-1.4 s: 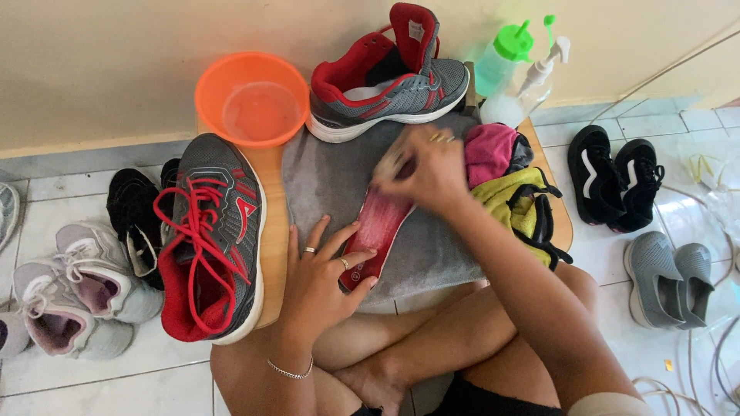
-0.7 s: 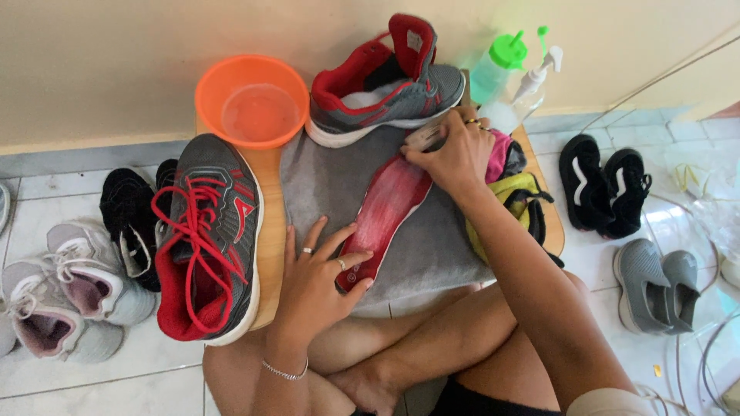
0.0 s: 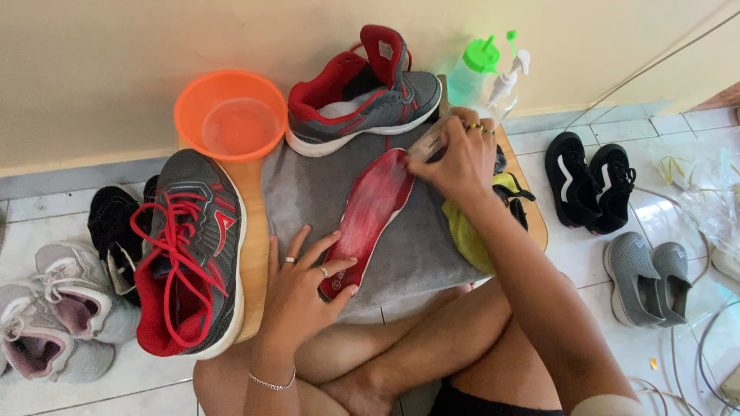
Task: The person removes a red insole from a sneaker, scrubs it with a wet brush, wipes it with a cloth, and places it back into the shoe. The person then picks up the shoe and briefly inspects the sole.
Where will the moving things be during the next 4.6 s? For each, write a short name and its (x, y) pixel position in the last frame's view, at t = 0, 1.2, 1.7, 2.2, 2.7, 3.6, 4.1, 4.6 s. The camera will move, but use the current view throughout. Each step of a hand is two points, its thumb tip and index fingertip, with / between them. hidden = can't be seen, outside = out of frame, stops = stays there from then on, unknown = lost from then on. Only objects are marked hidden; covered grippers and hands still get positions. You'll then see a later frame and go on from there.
wooden shoe brush: (430, 142) (410, 165) (283, 274) (301, 265) (309, 262) (401, 195) stops
yellow cloth: (486, 225) (486, 225) (486, 225) (486, 225) (486, 225) (478, 225) (439, 248) (334, 245)
left hand: (356, 289)/(357, 263) (353, 292)/(354, 256) (325, 305)/(320, 261) (327, 308)/(328, 264) (326, 293)/(328, 261) (343, 307)/(327, 257) (341, 300)/(327, 254) (327, 276)/(310, 261)
right hand: (410, 159)/(449, 146) (407, 184)/(447, 170) (335, 309)/(364, 280) (344, 305)/(372, 271) (347, 289)/(377, 261) (456, 238)/(481, 178) (459, 225)/(456, 206) (336, 251)/(322, 240)

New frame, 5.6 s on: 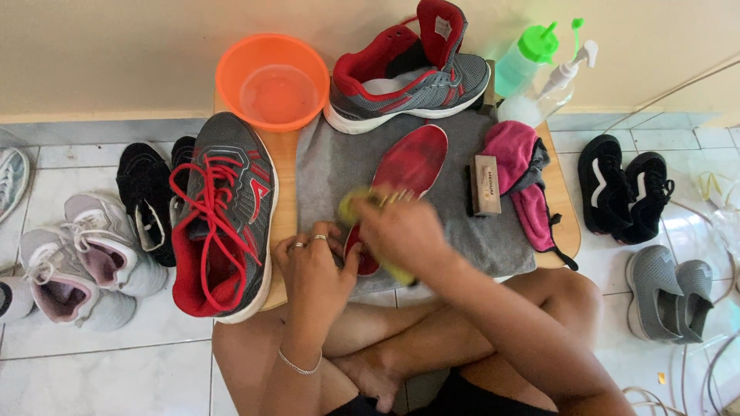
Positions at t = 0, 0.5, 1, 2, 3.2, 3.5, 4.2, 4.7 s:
red insole: (400, 185) (393, 199) (394, 200) (399, 190) (397, 199) (398, 200) (405, 205) (401, 199)
yellow cloth: (372, 225) (435, 170) (397, 200) (397, 224) (439, 203) (443, 185) (464, 312) (529, 190)
right hand: (367, 219)/(361, 203) (431, 144)/(440, 127) (389, 192)/(390, 181) (382, 203)/(387, 182) (436, 179)/(441, 171) (449, 152)/(459, 143) (421, 293)/(409, 279) (512, 187)/(518, 147)

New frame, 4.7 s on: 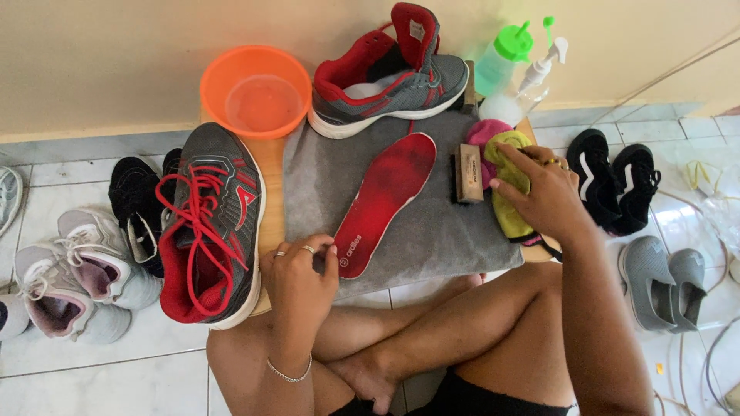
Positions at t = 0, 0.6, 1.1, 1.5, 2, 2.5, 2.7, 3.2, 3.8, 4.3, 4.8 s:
red insole: (385, 200) (381, 188) (383, 187) (385, 175) (387, 186) (384, 186) (384, 185) (373, 202) (384, 282) (372, 214) (422, 239)
grey and red sneaker: (388, 89) (388, 89) (388, 89) (388, 89) (388, 89) (388, 89) (388, 89) (388, 89) (386, 105) (376, 97) (376, 97)
left hand: (335, 249)/(332, 242) (367, 251)/(363, 223) (366, 245)/(362, 225) (353, 226)/(353, 215) (361, 242)/(363, 227) (362, 245)/(360, 226) (362, 245)/(360, 225) (359, 249)/(359, 233) (342, 317)/(346, 320) (315, 303)/(316, 272) (381, 354)/(392, 257)
right hand: (494, 183)/(498, 144) (452, 197)/(451, 194) (453, 197)/(452, 196) (454, 199)/(452, 197) (454, 197)/(453, 196) (454, 198)/(451, 196) (453, 199)/(451, 195) (336, 131)/(350, 72) (398, 150)/(388, 132) (420, 219)/(418, 185) (439, 253)/(426, 237)

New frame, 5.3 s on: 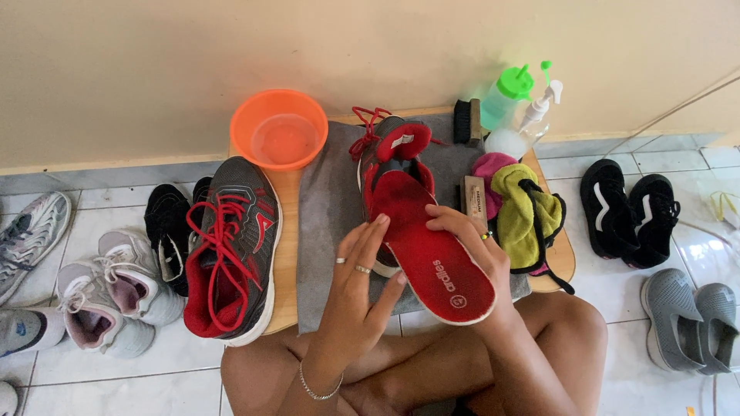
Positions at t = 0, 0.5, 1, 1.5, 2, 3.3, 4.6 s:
red insole: (428, 247) (428, 247) (411, 232) (404, 225) (393, 201) (399, 198) hidden
grey and red sneaker: (391, 179) (395, 182) (392, 183) (394, 186) (391, 193) (398, 189) (382, 192)
left hand: (401, 274)/(386, 222) (381, 222)/(397, 208) (402, 259)/(388, 203) (379, 247)/(398, 225) (394, 250)/(391, 224) (379, 248)/(388, 234) (389, 269)/(339, 239)
right hand: (431, 247)/(429, 227) (425, 238)/(428, 228) (415, 198)/(409, 202) (428, 270)/(407, 261) (413, 216)/(403, 212) (380, 265)/(404, 252) (432, 235)/(451, 200)

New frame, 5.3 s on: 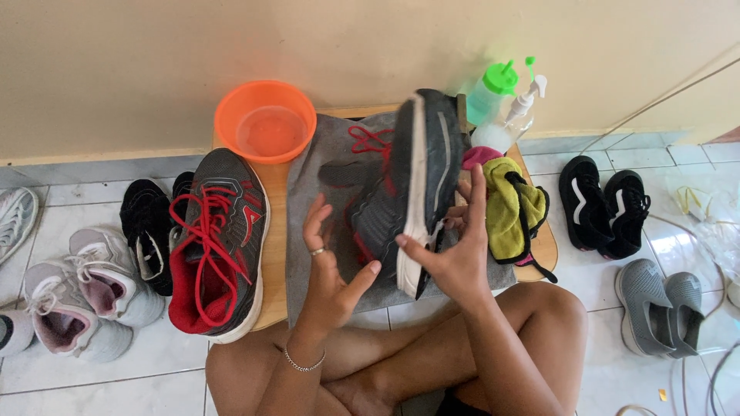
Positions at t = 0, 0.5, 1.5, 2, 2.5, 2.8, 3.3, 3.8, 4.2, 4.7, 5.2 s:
wooden shoe brush: (461, 188) (461, 188) (461, 188) (461, 188) (454, 194) (493, 183) (507, 173) (506, 165) (512, 180) (512, 185) (461, 167)
grey and red sneaker: (407, 191) (382, 203) (350, 224) (345, 242) (345, 261) (350, 258) stops
left hand: (379, 261)/(328, 201) (351, 261)/(306, 202) (284, 256)/(288, 213) (242, 250)/(253, 219) (244, 251)/(260, 213) (252, 242)/(269, 206) (254, 239)/(274, 206) (252, 237)/(275, 206) (254, 234)/(278, 208) (256, 232)/(283, 209) (249, 234)/(281, 212)
right hand: (398, 239)/(485, 167) (417, 256)/(473, 156) (373, 266)/(375, 178) (467, 215)/(466, 157) (450, 225)/(457, 159) (533, 188)/(494, 151) (556, 173)/(503, 158) (556, 154)/(496, 156) (527, 166)/(507, 175) (519, 178)/(505, 179) (464, 158)/(460, 151)

